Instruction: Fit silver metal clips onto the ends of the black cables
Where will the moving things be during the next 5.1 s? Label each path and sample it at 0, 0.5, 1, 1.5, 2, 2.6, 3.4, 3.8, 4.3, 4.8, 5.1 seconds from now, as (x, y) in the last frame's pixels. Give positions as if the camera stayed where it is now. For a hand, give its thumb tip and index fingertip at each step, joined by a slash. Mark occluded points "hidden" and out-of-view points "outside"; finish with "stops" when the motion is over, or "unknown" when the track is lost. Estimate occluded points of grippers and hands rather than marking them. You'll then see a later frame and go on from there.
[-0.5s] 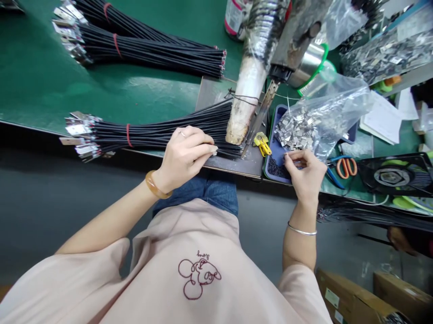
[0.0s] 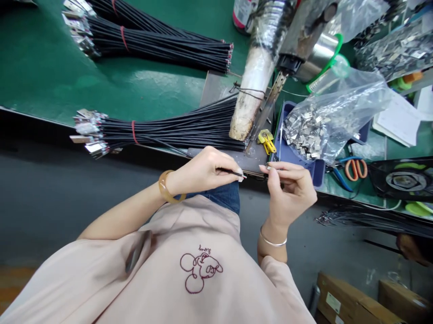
bundle of black cables with red band: (164, 131) (164, 131) (164, 131) (165, 134) (165, 121) (164, 128) stops
single black cable: (177, 150) (182, 156) (181, 156) (181, 154) (185, 144) (175, 146) stops
small silver metal clip: (267, 167) (248, 164) (243, 166) (244, 167) (243, 170) (257, 164) (239, 162) (239, 161) (247, 162) (245, 164) (249, 165)
left hand: (241, 179)/(239, 182) (241, 169)/(241, 171) (239, 170)/(238, 173) (180, 129)/(165, 116) (190, 120)/(179, 109) (235, 170)/(235, 173) (239, 172)/(232, 179) (239, 178)/(239, 182) (240, 164)/(241, 169) (239, 163)/(241, 167) (237, 168)/(237, 173)
right hand: (270, 169)/(274, 174) (250, 169)/(248, 168) (246, 172)/(242, 170) (248, 175)/(245, 173) (247, 176)/(243, 173) (261, 168)/(259, 171) (241, 171)/(239, 168) (244, 169)/(241, 169) (251, 173)/(252, 172) (253, 172)/(254, 173) (253, 175)/(255, 176)

